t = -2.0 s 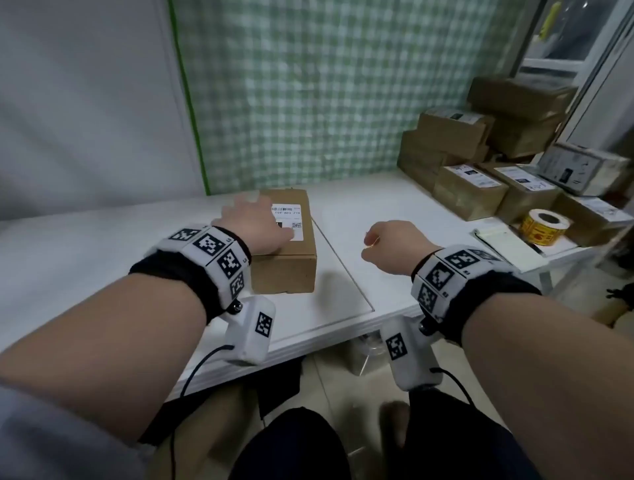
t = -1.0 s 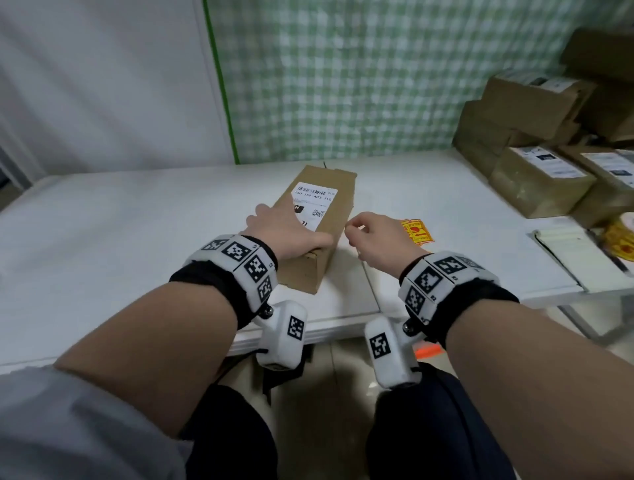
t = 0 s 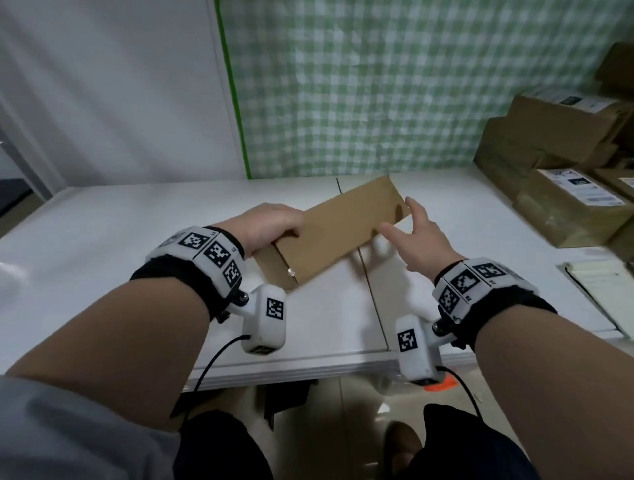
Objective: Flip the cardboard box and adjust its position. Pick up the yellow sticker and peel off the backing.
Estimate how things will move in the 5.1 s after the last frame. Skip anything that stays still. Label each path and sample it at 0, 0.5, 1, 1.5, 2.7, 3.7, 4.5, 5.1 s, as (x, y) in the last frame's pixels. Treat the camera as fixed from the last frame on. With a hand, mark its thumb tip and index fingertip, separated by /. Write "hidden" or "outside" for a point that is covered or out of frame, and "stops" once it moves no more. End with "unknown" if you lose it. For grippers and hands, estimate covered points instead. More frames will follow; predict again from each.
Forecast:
long brown cardboard box: (333, 231) (339, 212) (317, 217) (326, 235) (309, 241) (319, 243) (317, 254) (317, 254)
yellow fragile sticker: hidden hidden hidden (420, 260) (431, 268) (438, 214) (344, 196) (341, 205)
left hand: (301, 234)/(310, 231) (361, 230)/(318, 196) (380, 218)/(336, 177) (350, 244)/(333, 203) (374, 225)/(367, 192) (382, 219)/(372, 185) (333, 196)/(353, 184) (339, 213)/(354, 193)
right hand: (381, 223)/(405, 195) (435, 246)/(432, 241) (432, 258)/(435, 250) (421, 269)/(417, 251) (446, 270)/(442, 265) (442, 215)/(446, 221) (367, 204)/(362, 208) (362, 218)/(361, 222)

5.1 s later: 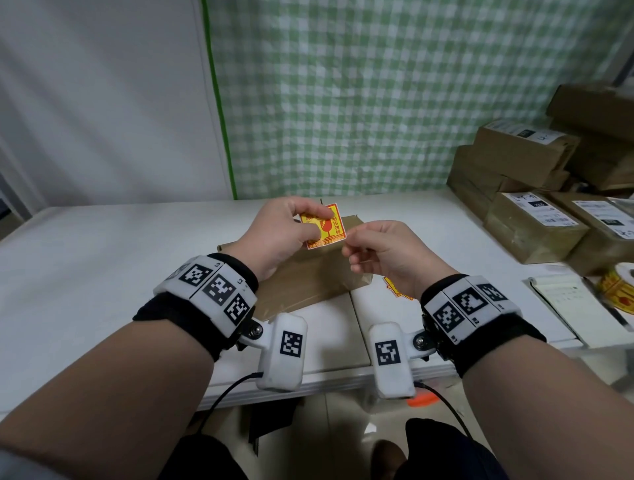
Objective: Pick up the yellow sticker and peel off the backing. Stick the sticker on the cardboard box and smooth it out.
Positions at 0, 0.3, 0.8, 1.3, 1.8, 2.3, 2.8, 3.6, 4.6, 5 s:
yellow fragile sticker: (324, 227) (339, 227) (341, 225) (338, 227) (342, 218) (346, 212) (342, 213) (352, 211) (386, 232) (350, 223)
white sticker backing paper: hidden hidden hidden hidden hidden hidden (357, 207) (371, 222) hidden hidden
left hand: (322, 234)/(335, 216) (338, 236)/(339, 227) (335, 234)/(336, 237) (330, 226)/(333, 231) (336, 212)/(338, 218) (337, 223)/(341, 229) (347, 213)/(348, 227) (343, 215)/(345, 220) (371, 230)/(378, 229) (333, 227)/(339, 218)
right hand: (344, 239)/(343, 243) (341, 238)/(339, 243) (336, 234)/(337, 244) (340, 230)/(345, 235) (346, 221)/(349, 225) (335, 222)/(346, 229) (349, 220)/(350, 224) (373, 234)/(381, 236) (434, 250)/(427, 255) (361, 235)/(369, 241)

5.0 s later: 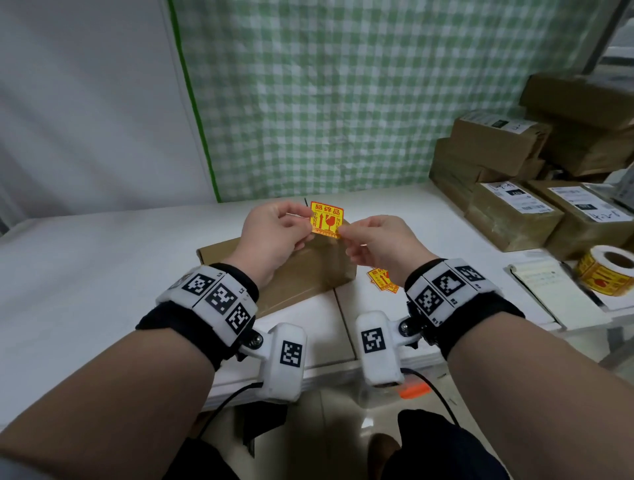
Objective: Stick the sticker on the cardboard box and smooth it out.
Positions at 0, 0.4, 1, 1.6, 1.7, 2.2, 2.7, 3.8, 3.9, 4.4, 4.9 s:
long brown cardboard box: (289, 269) (281, 269) (276, 268) (273, 271) (271, 272) (269, 272) (268, 274) (270, 273) (270, 273) (274, 269) (280, 263)
yellow fragile sticker: (326, 220) (320, 207) (314, 215) (302, 235) (303, 238) (302, 241) (294, 243) (294, 245) (295, 244) (303, 243) (311, 244)
left hand: (309, 224)/(314, 215) (293, 238)/(272, 205) (253, 288)/(246, 240) (297, 268)/(279, 214) (297, 267)/(282, 216) (297, 265)/(288, 222) (293, 270)/(279, 222) (293, 274)/(279, 222) (294, 275)/(279, 222) (294, 279)/(280, 224) (298, 278)/(292, 219)
right hand: (338, 231)/(346, 236) (332, 218)/(331, 222) (324, 220)/(325, 225) (309, 228)/(316, 237) (308, 229)/(313, 239) (311, 238)/(319, 249) (281, 251)/(293, 219) (286, 260)/(287, 232) (291, 259)/(295, 231) (343, 240)/(353, 227) (321, 265)/(344, 212)

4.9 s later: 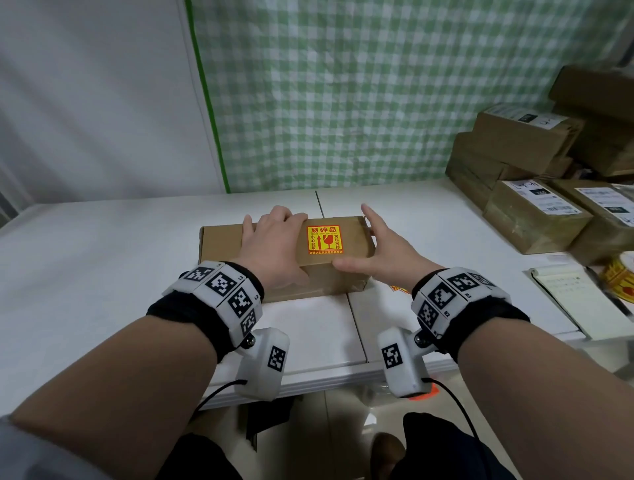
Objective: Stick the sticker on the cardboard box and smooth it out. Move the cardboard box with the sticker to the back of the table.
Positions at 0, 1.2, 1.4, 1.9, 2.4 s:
long brown cardboard box: (291, 258) (280, 181) (282, 185) (304, 189) (300, 189)
yellow fragile sticker: (325, 240) (277, 139) (280, 149) (330, 172) (324, 169)
left hand: (310, 275)/(306, 213) (290, 195)/(260, 188) (295, 195)/(275, 196) (261, 196)/(266, 161) (259, 185)/(262, 161)
right hand: (335, 263)/(360, 208) (315, 202)/(328, 180) (297, 209)/(307, 182) (343, 190)/(362, 169) (338, 193)/(355, 171)

